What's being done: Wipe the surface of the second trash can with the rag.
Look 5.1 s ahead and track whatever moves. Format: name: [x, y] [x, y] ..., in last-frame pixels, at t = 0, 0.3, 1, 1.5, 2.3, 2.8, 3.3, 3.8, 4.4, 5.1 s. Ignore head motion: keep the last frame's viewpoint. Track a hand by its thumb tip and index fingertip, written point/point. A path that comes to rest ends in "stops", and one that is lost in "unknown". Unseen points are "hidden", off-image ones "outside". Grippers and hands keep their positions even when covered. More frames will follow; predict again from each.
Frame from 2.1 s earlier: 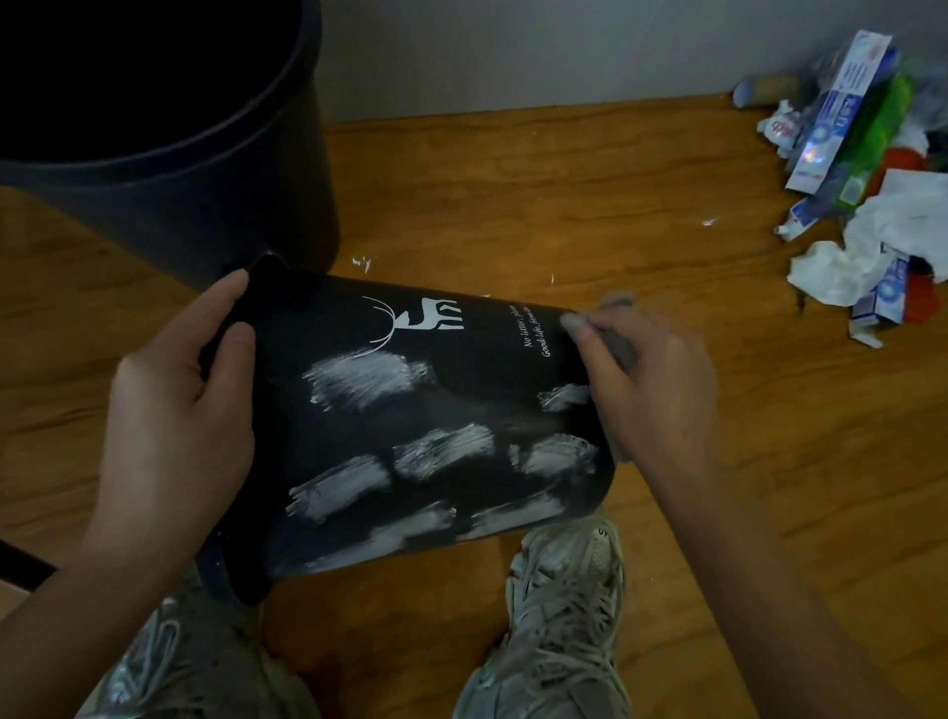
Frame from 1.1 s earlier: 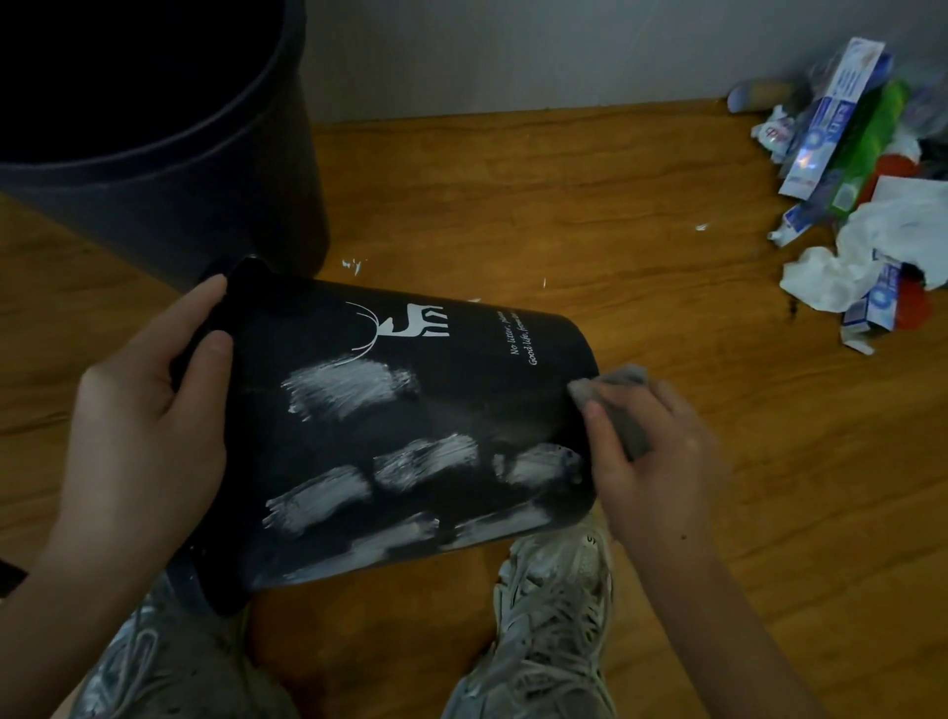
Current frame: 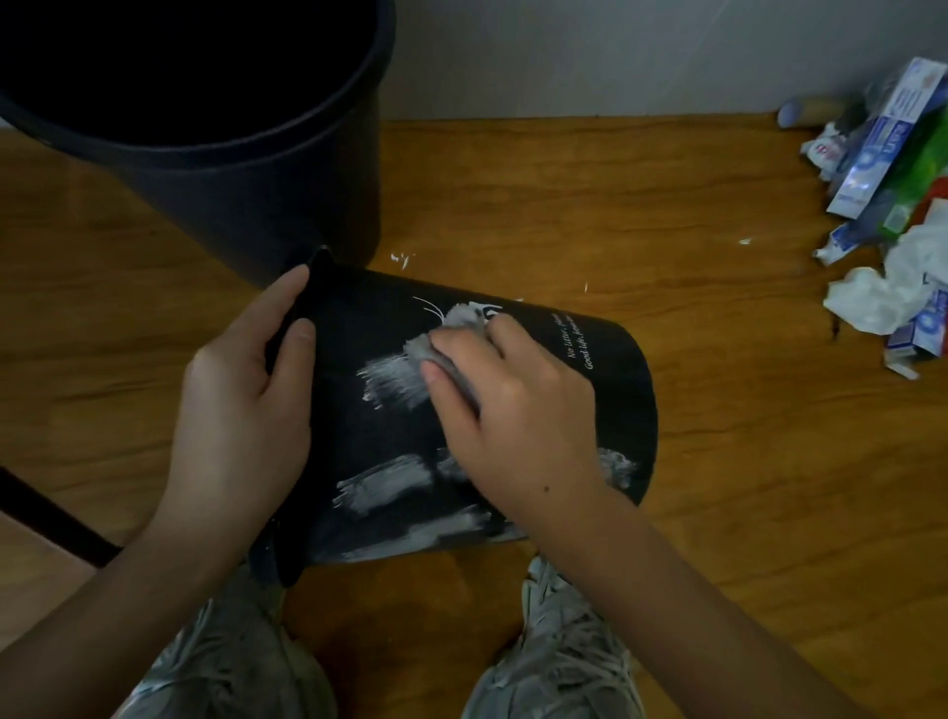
gray rag: [449, 344] [411, 364] [344, 336] [345, 365] [397, 357] [386, 392] [434, 406] [460, 402] [462, 360] [535, 320]
left hand: [301, 318]/[300, 258] [300, 310]/[298, 254] [288, 303]/[306, 248] [281, 301]/[297, 248] [290, 316]/[298, 258] [292, 312]/[296, 253] [293, 322]/[303, 259] [295, 327]/[303, 265] [298, 322]/[307, 261] [298, 333]/[308, 269]
right hand: [436, 351]/[437, 339] [405, 376]/[405, 355] [319, 357]/[333, 360] [324, 381]/[327, 376] [379, 366]/[384, 358] [368, 402]/[374, 383] [416, 421]/[421, 391] [447, 406]/[447, 388] [445, 366]/[448, 356] [516, 300]/[528, 261]

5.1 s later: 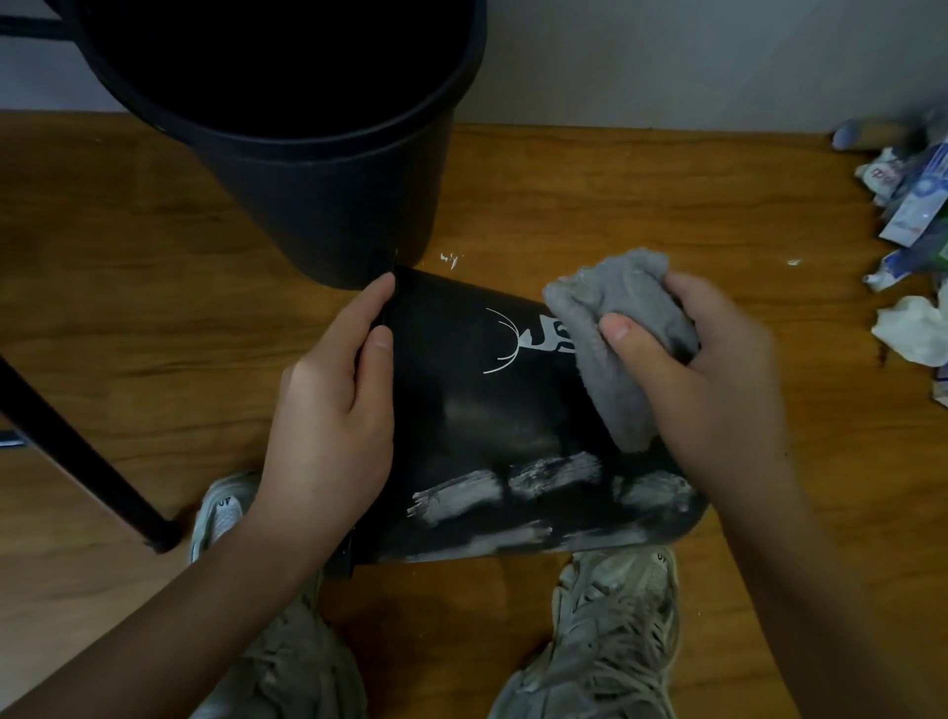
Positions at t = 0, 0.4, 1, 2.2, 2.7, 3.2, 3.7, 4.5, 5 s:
black trash can with deer logo and white smears: [529, 424] [527, 422] [525, 421] [527, 428] [529, 419] [529, 414] [525, 407] [500, 415] [501, 409]
gray rag: [615, 329] [565, 336] [574, 354] [532, 410] [495, 401] [622, 373] [676, 391] [635, 412] [639, 385]
left hand: [384, 326]/[397, 265] [385, 326]/[398, 260] [386, 322]/[398, 259] [385, 342]/[395, 277] [384, 323]/[394, 259] [385, 304]/[395, 252] [392, 263]/[405, 224] [353, 301]/[361, 250] [359, 291]/[367, 237]
right hand: [598, 307]/[610, 270] [575, 336]/[574, 236] [586, 314]/[636, 271] [513, 426]/[526, 374] [478, 422]/[481, 395] [603, 367]/[614, 342] [660, 386]/[665, 362] [621, 421]/[616, 403] [626, 390]/[621, 374]

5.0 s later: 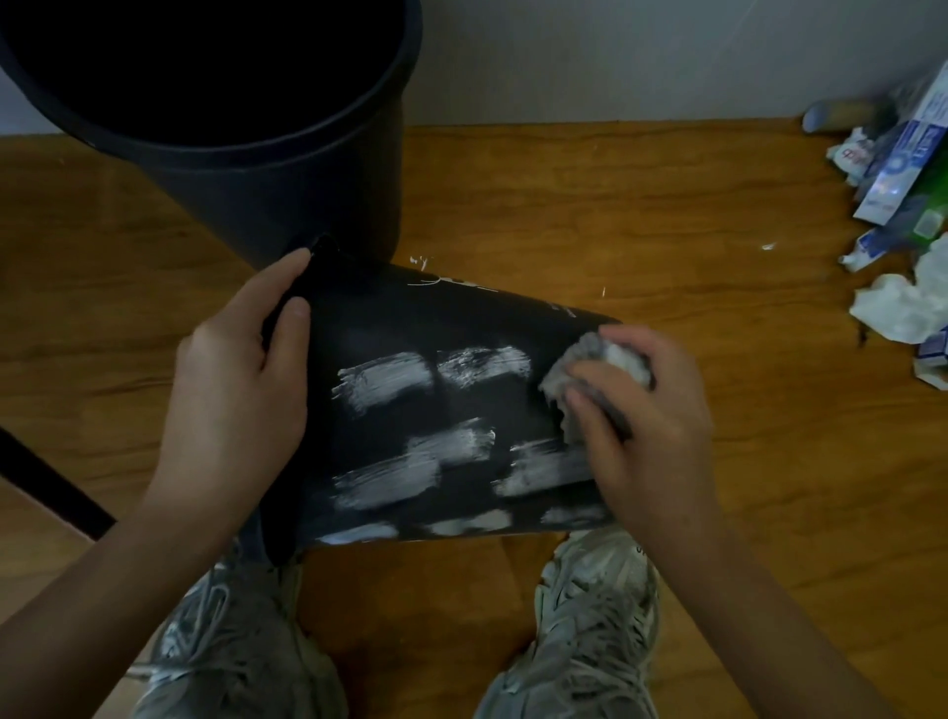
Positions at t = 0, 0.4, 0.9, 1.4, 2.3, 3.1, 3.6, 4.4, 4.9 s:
black trash can with deer logo and white smears: [452, 406] [453, 405] [448, 409] [453, 409] [458, 410] [462, 406] [461, 408] [470, 416] [464, 416]
gray rag: [592, 375] [587, 361] [577, 387] [517, 376] [476, 382] [552, 372] [581, 384] [579, 358] [397, 384]
right hand: [579, 381]/[576, 365] [576, 367]/[573, 350] [570, 395]/[564, 384] [507, 380]/[509, 364] [467, 395]/[463, 391] [541, 375]/[536, 364] [564, 384]/[562, 370] [565, 349]/[572, 336] [385, 394]/[384, 385]

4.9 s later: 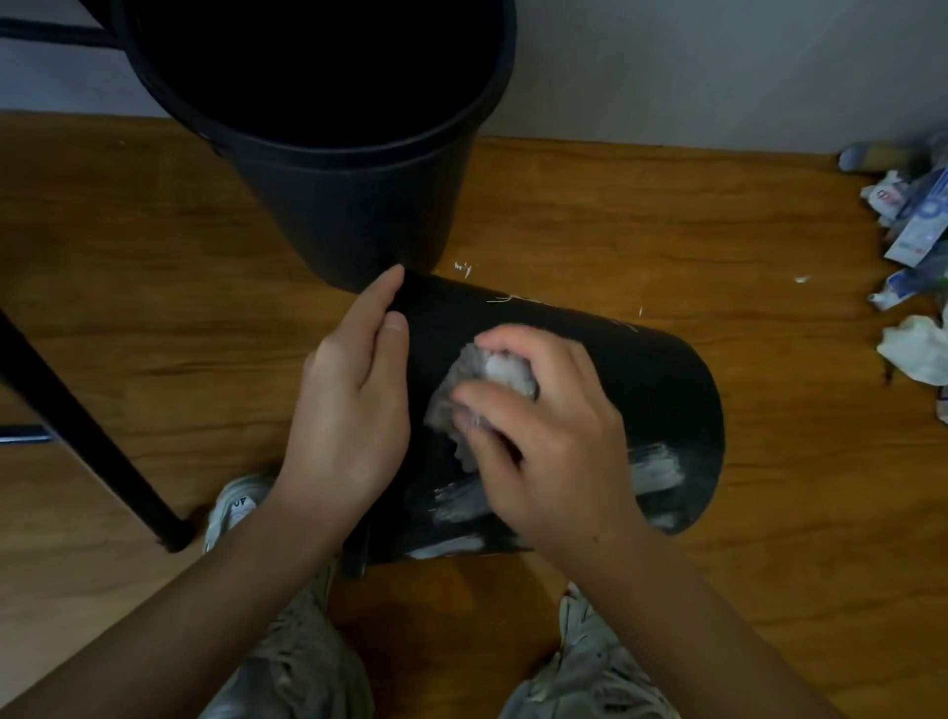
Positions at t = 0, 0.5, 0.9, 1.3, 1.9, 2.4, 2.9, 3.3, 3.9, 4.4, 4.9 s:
black trash can with deer logo and white smears: [544, 427] [540, 421] [545, 418] [551, 418] [546, 423] [542, 423] [554, 416] [494, 451] [504, 432] [499, 432] [495, 431]
gray rag: [478, 391] [450, 357] [458, 391] [576, 384] [566, 387] [618, 383] [699, 380] [623, 383] [595, 383] [585, 412] [579, 391]
left hand: [391, 306]/[400, 251] [390, 310]/[399, 256] [390, 307]/[395, 251] [395, 298]/[397, 241] [398, 295]/[403, 244] [399, 287]/[403, 241] [423, 345]/[406, 273] [359, 310]/[366, 261] [353, 326]/[362, 269] [346, 343]/[356, 280] [347, 348]/[357, 289]
right hand: [469, 400]/[464, 391] [438, 367]/[435, 356] [439, 408]/[431, 402] [561, 392]/[557, 385] [556, 400]/[550, 394] [604, 402]/[598, 379] [686, 375]/[689, 362] [611, 385]/[610, 371] [582, 390]/[581, 375] [570, 426]/[564, 415] [571, 397]/[563, 387]

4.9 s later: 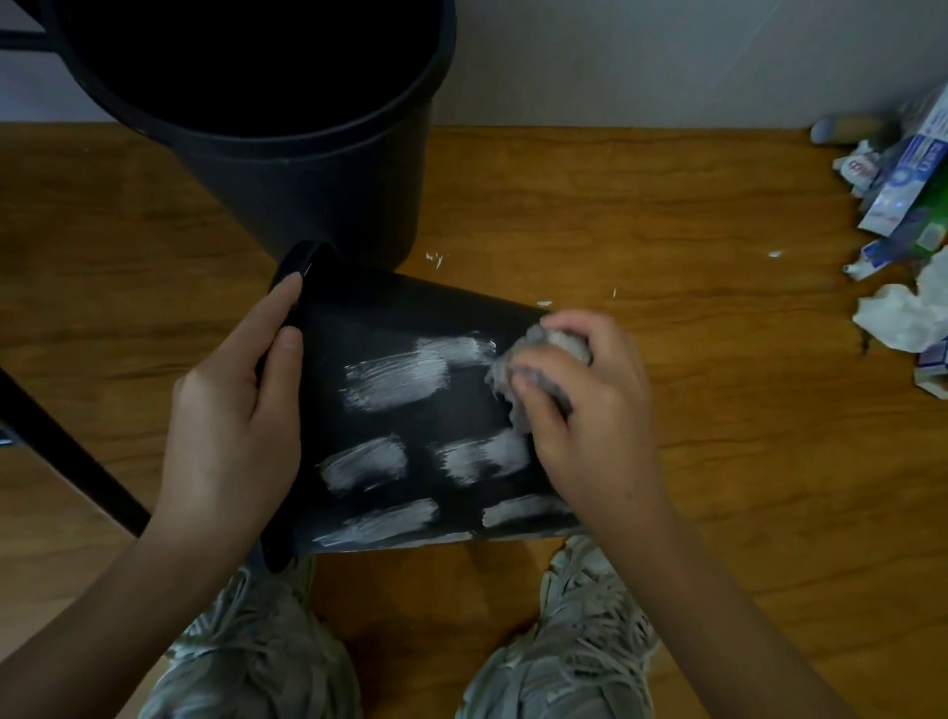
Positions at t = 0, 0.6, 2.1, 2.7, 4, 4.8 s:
gray rag: [533, 368] [525, 380] [569, 370] [598, 363] [629, 384] [498, 348]
right hand: [525, 374]/[518, 365] [523, 389]/[510, 378] [560, 372]/[555, 360] [585, 353]/[580, 344] [622, 371]/[617, 362] [485, 346]/[483, 337]

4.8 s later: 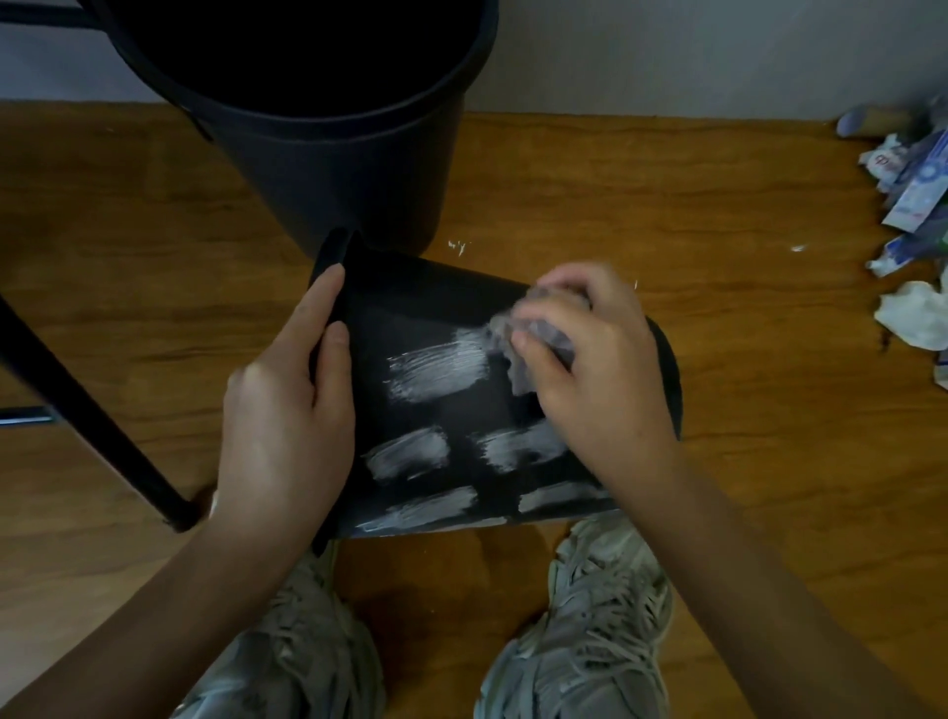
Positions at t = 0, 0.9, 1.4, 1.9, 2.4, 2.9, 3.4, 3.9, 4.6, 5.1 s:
gray rag: [533, 336] [515, 341] [471, 312] [440, 308] [432, 305] [434, 327] [461, 321] [387, 294] [430, 326] [409, 340]
left hand: [342, 334]/[339, 264] [339, 332]/[338, 259] [342, 328]/[339, 259] [345, 319]/[338, 252] [354, 326]/[351, 261] [352, 327]/[348, 258] [351, 330]/[351, 262] [337, 314]/[343, 249] stops
right hand: [521, 334]/[519, 325] [506, 342]/[500, 331] [466, 322]/[457, 314] [437, 318]/[425, 311] [425, 311]/[417, 298] [435, 339]/[428, 324] [454, 312]/[450, 303] [370, 289]/[366, 286] [427, 346]/[421, 329] [400, 361]/[395, 347]

